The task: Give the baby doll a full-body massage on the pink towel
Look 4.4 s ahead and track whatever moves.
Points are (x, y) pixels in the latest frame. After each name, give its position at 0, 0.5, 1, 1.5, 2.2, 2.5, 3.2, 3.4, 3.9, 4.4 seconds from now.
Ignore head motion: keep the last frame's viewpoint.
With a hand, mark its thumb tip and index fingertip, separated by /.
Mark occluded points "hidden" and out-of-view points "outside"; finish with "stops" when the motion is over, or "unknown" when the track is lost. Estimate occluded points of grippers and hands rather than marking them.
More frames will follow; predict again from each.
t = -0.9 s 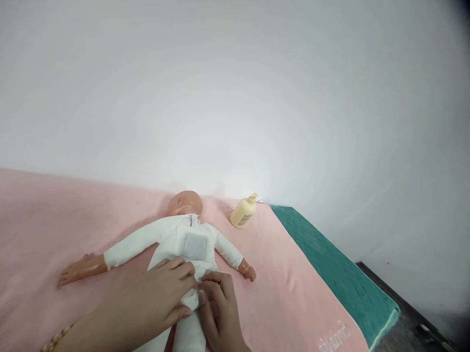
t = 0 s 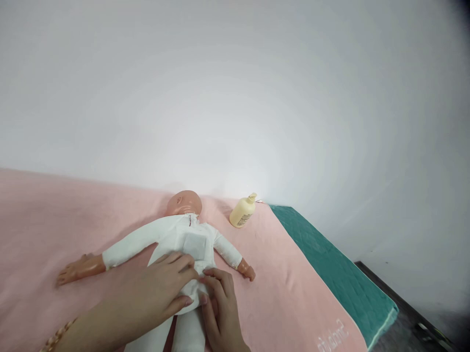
left hand: (186, 295)/(195, 290) (184, 295)/(197, 285) (183, 293)/(196, 286) (182, 297)/(196, 287) (190, 255)/(195, 234) (190, 257)/(191, 233) (186, 254)/(187, 230) (185, 253)/(187, 227) (184, 250)/(185, 229) (200, 307)/(207, 281)
right hand: (205, 294)/(198, 281) (204, 294)/(199, 277) (204, 292)/(199, 278) (204, 291)/(199, 278) (195, 249)/(192, 235) (191, 244)/(188, 235) (189, 237)/(185, 230) (190, 238)/(188, 227) (188, 239)/(188, 227) (203, 256)/(194, 279)

